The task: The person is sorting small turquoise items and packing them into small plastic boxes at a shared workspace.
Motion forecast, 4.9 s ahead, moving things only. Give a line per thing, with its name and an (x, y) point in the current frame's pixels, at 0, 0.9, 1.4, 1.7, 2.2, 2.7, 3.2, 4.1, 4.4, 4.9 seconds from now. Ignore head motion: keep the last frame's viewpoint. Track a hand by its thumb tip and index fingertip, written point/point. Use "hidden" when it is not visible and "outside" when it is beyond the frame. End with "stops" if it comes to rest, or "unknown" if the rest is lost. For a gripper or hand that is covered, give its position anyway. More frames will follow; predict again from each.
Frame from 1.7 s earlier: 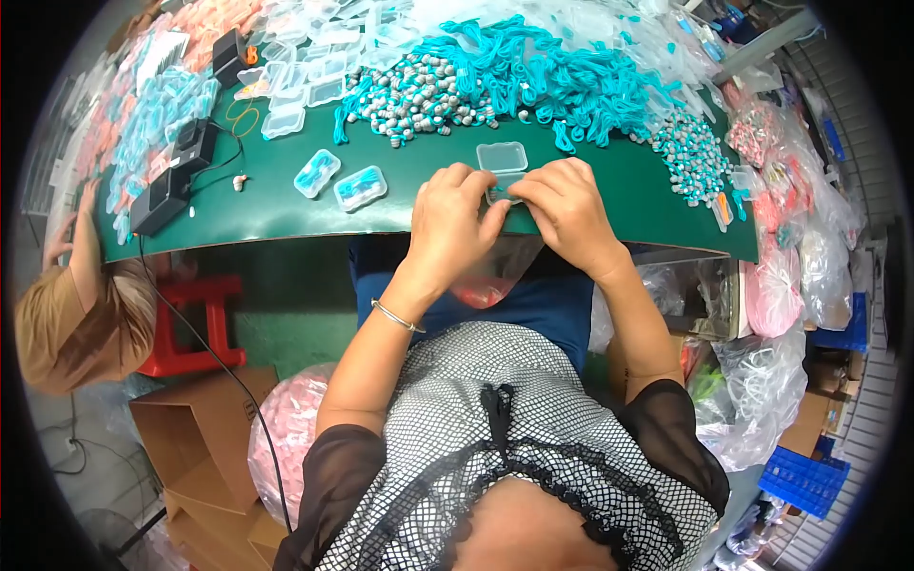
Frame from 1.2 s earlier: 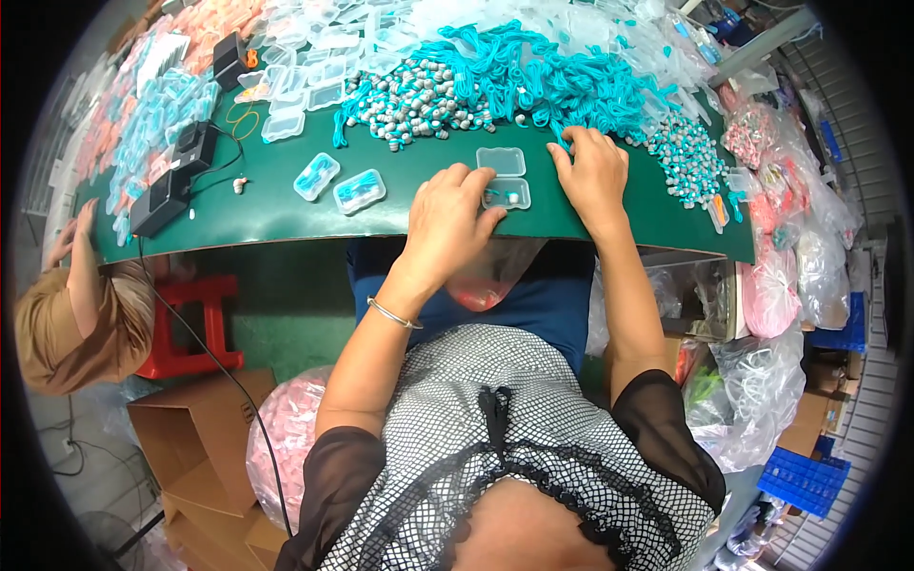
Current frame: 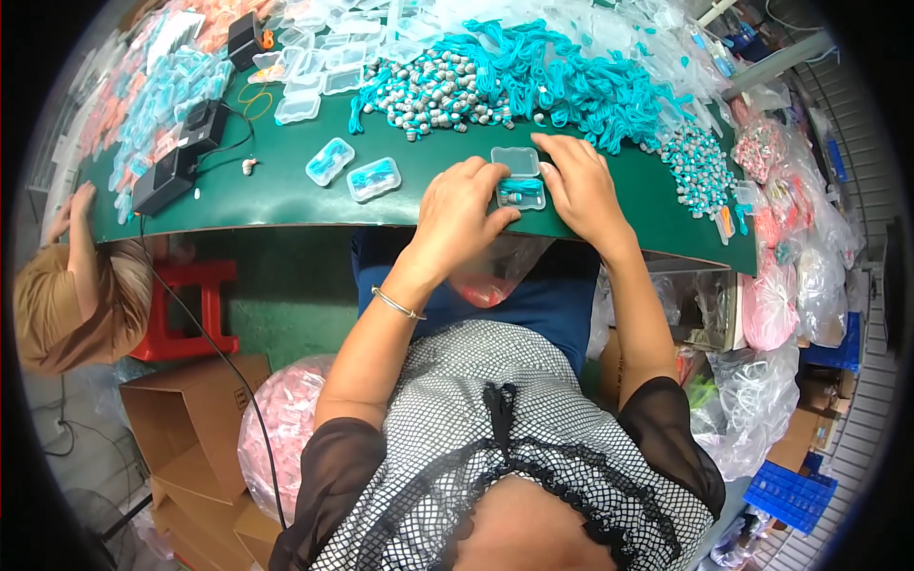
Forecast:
clear plastic box: (518, 180) (494, 198) (303, 154) stops
clear plastic box: hidden hidden hidden hidden hidden hidden (506, 119) (529, 179) (517, 178) (517, 178)
clear plastic box: hidden hidden hidden hidden hidden hidden (513, 126) (573, 187) (557, 185) (568, 188)
left hand: (512, 212)/(505, 175) (492, 210)/(477, 194) (305, 154)/(289, 141) (296, 116)/(296, 101) (306, 94)/(303, 86) (302, 107)/(305, 94) (461, 141)/(474, 138) (529, 214)/(527, 190) (396, 151)/(399, 138) (413, 133)/(409, 127)
right hand: (546, 167)/(538, 144) (508, 205)/(505, 185) (503, 193)/(494, 183) (499, 196)/(490, 188) (498, 192)/(487, 185) (490, 194)/(485, 190) (523, 170)/(531, 130) (581, 194)/(583, 162) (578, 179)/(581, 159) (590, 185)/(586, 173)

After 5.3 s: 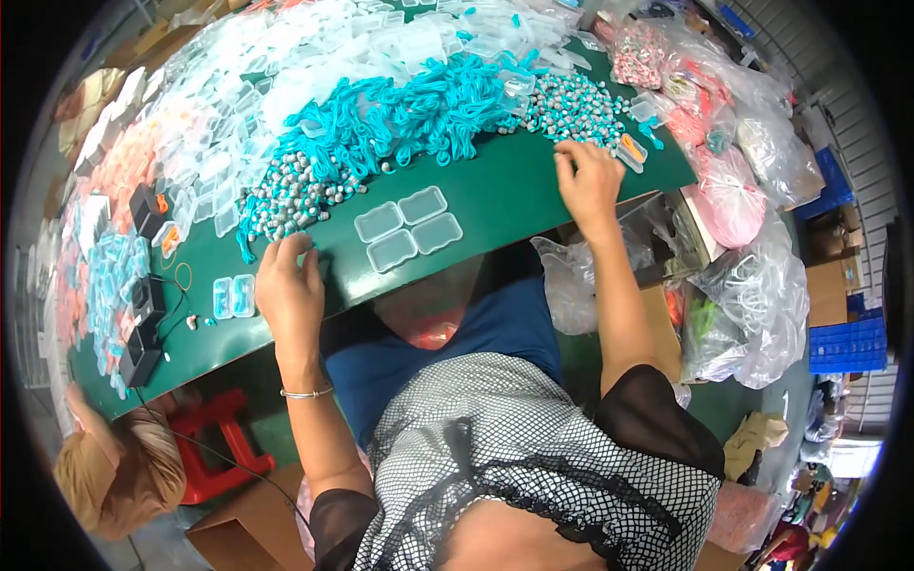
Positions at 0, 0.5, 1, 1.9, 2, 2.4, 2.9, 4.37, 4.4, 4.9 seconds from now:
clear plastic box: (386, 237) (386, 237) (386, 237) (387, 238) (385, 238) (383, 244) (383, 244) (225, 288) stops
turquoise cord bundle: hidden hidden hidden (375, 164) (371, 163) (389, 216) (392, 247) hidden hidden hidden
turquoise and gray earplug: hidden (368, 262) (390, 251) (396, 253) (396, 253) (396, 253) hidden hidden hidden hidden
turquoise and gray earplug: hidden (551, 155) (506, 191) (407, 249) (407, 249) (407, 249) (407, 249) hidden hidden hidden
left hand: (309, 251)/(305, 243) (363, 266)/(359, 255) (385, 256)/(380, 247) (404, 269)/(382, 238) (402, 267)/(379, 237) (401, 276)/(379, 245) (404, 275)/(379, 246) (240, 291)/(218, 285) (239, 290)/(218, 285) (278, 232)/(272, 229)
right hand: (558, 157)/(559, 153) (553, 157)/(556, 150) (510, 191)/(506, 183) (377, 173)/(379, 162) (368, 171)/(372, 158) (410, 212)/(408, 205) (413, 234)/(397, 228) (447, 228)/(433, 201) (447, 231)/(433, 204) (427, 240)/(416, 212)

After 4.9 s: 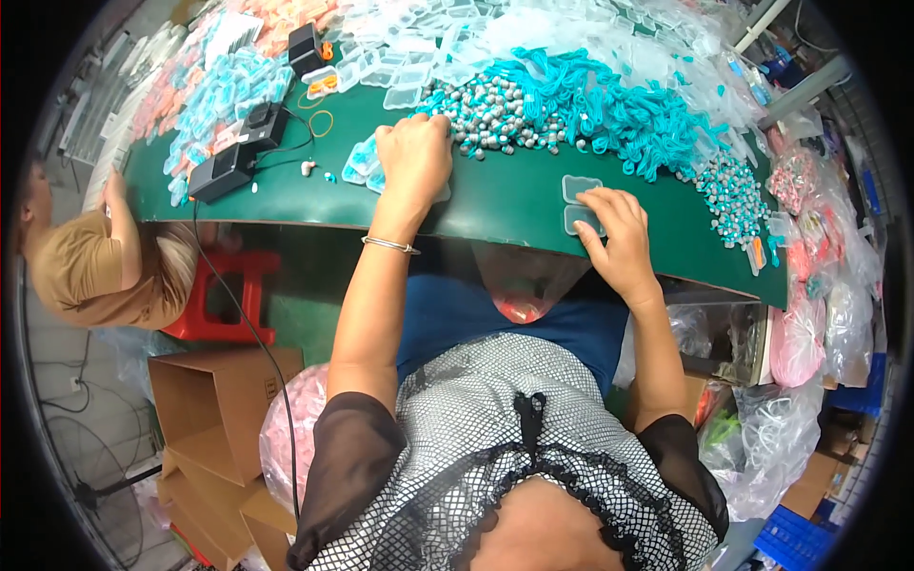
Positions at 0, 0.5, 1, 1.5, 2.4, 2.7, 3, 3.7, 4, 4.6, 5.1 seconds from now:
clear plastic box: (581, 206) (585, 208) (574, 209) (575, 213) (583, 212) (582, 209) (582, 208) (571, 214) (559, 211) stops
turquoise cord bundle: hidden hidden hidden hidden hidden hidden hidden (603, 159) (585, 192) (555, 218) (560, 219)
turquoise and gray earplug: hidden hidden hidden (506, 200) (579, 225) (574, 225) (569, 226) (557, 227) stops
turquoise and gray earplug: hidden hidden hidden hidden (600, 229) (597, 230) (594, 231) (569, 231) stops
left hand: (444, 140)/(440, 134) (464, 145)/(457, 144) (508, 194)/(510, 189) (498, 200)/(501, 192) (569, 225)/(571, 215) (575, 230)/(577, 221) (577, 231)/(575, 217) (565, 248)/(566, 207) (551, 246)/(552, 206) stops
right hand: (579, 227)/(585, 198) (582, 230)/(588, 204) (574, 232)/(581, 205) (676, 188)/(684, 184) (599, 237)/(598, 229) (596, 237)/(594, 229) (597, 236)/(597, 225) (604, 163)/(605, 154) (592, 204)/(593, 188) (579, 224)/(576, 213) (579, 195)/(575, 177)

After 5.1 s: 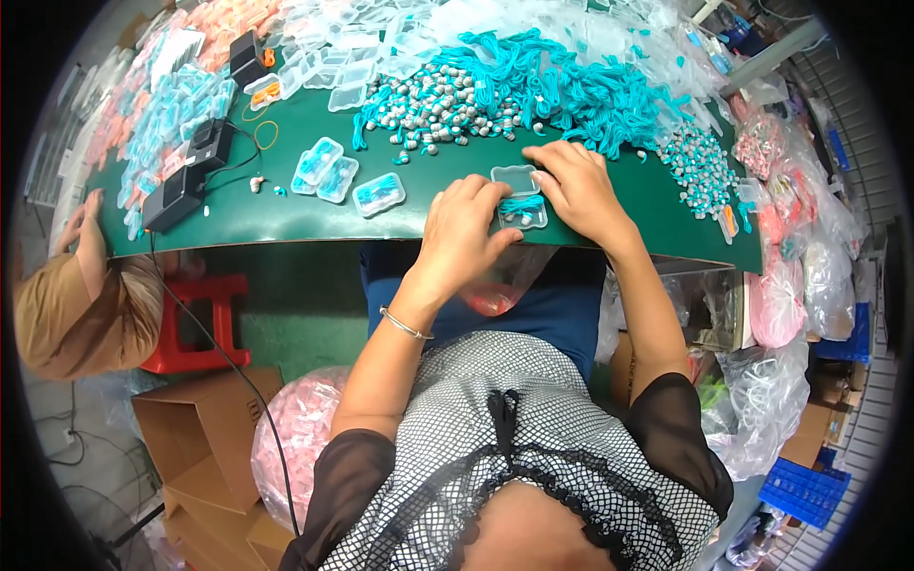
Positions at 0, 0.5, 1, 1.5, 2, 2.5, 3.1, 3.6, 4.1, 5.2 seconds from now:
clear plastic box: (518, 197) (523, 205) (525, 196) (520, 191) (510, 206) (407, 176) (369, 183) stops
clear plastic box: (348, 89) (348, 89) (348, 89) (348, 89) (348, 89) (348, 89) (344, 93) (322, 113) (354, 80) (523, 178)
turquoise cord bundle: (521, 204) (523, 206) (525, 192) (520, 185) hidden hidden hidden hidden hidden hidden
turquoise and gray earplug: (527, 218) (530, 212) (533, 205) (527, 200) hidden hidden hidden hidden hidden hidden
left hand: (513, 234)/(507, 190) (516, 223)/(511, 189) (513, 213)/(500, 185) (503, 210)/(490, 187) (506, 220)/(500, 190) (401, 195)/(390, 174) (397, 202)/(364, 171) (343, 149)/(340, 140) (343, 141)/(343, 136) (460, 195)/(459, 185)
right hand: (539, 178)/(533, 160) (532, 219)/(531, 193) (531, 214)/(538, 180) (525, 210)/(530, 170) (520, 218)/(520, 192) (495, 207)/(492, 161) (362, 100)/(361, 96) (366, 100)/(365, 103) (376, 92)/(375, 89) (632, 158)/(640, 150)

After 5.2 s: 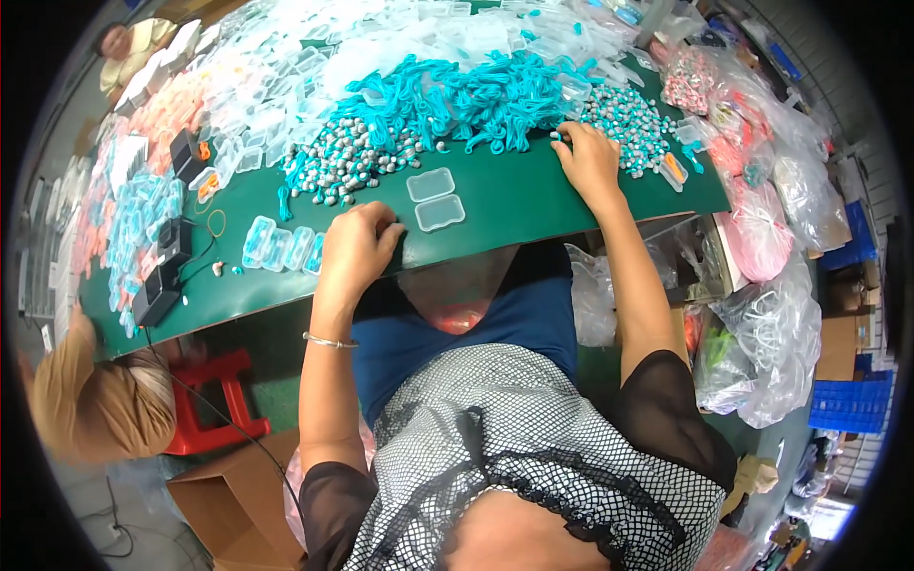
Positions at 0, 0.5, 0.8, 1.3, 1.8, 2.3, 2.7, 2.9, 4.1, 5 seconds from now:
clear plastic box: (436, 198) (436, 198) (435, 198) (433, 199) (433, 207) (432, 210) (431, 211) (433, 211) (431, 225) (426, 245)
turquoise cord bundle: hidden hidden hidden hidden (449, 136) (435, 216) (437, 219) (439, 218) (436, 223) (360, 231)
turquoise and gray earplug: (556, 137) (513, 190) (447, 208) (435, 222) (435, 222) (435, 222) hidden hidden hidden hidden
left hand: (392, 230)/(389, 221) (404, 221)/(397, 213) (443, 210)/(432, 209) (445, 225)/(425, 196) (443, 235)/(427, 204) (442, 242)/(425, 212) (442, 243)/(423, 212) (442, 243)/(423, 211) (434, 248)/(420, 226) (423, 256)/(412, 236)
right hand: (557, 141)/(563, 130) (518, 189)/(512, 181) (465, 204)/(457, 194) (448, 153)/(450, 148) (455, 147)/(461, 148) (457, 211)/(458, 205) (467, 212)/(451, 201) (452, 183)/(444, 170) (455, 232)/(453, 219) (440, 249)/(426, 228)

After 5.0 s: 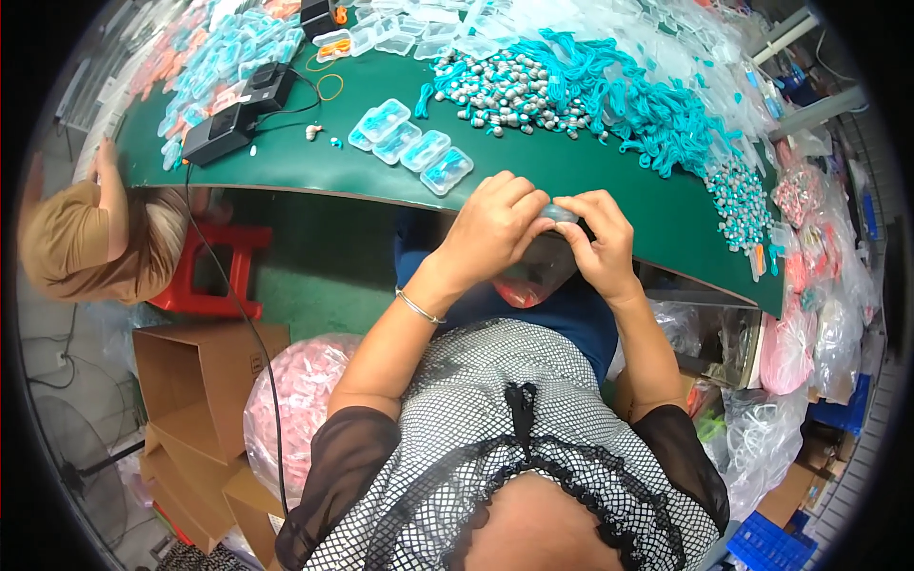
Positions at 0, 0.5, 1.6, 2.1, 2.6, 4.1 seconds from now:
clear plastic box: (558, 214) (454, 152) hidden hidden hidden hidden
clear plastic box: (447, 170) (447, 170) (467, 162) (456, 143) (506, 102) hidden
turquoise cord bundle: (496, 167) (451, 151) hidden hidden hidden hidden
left hand: (543, 221)/(543, 198) (407, 139)/(387, 95) (437, 156)/(438, 104) (427, 142)/(435, 102) (437, 128)/(437, 97) (179, 30)/(194, 26)
right hand: (558, 223)/(559, 198) (467, 168)/(461, 141) (482, 169)/(459, 133) (466, 154)/(444, 117) (511, 88)/(505, 82) (209, 23)/(238, 2)

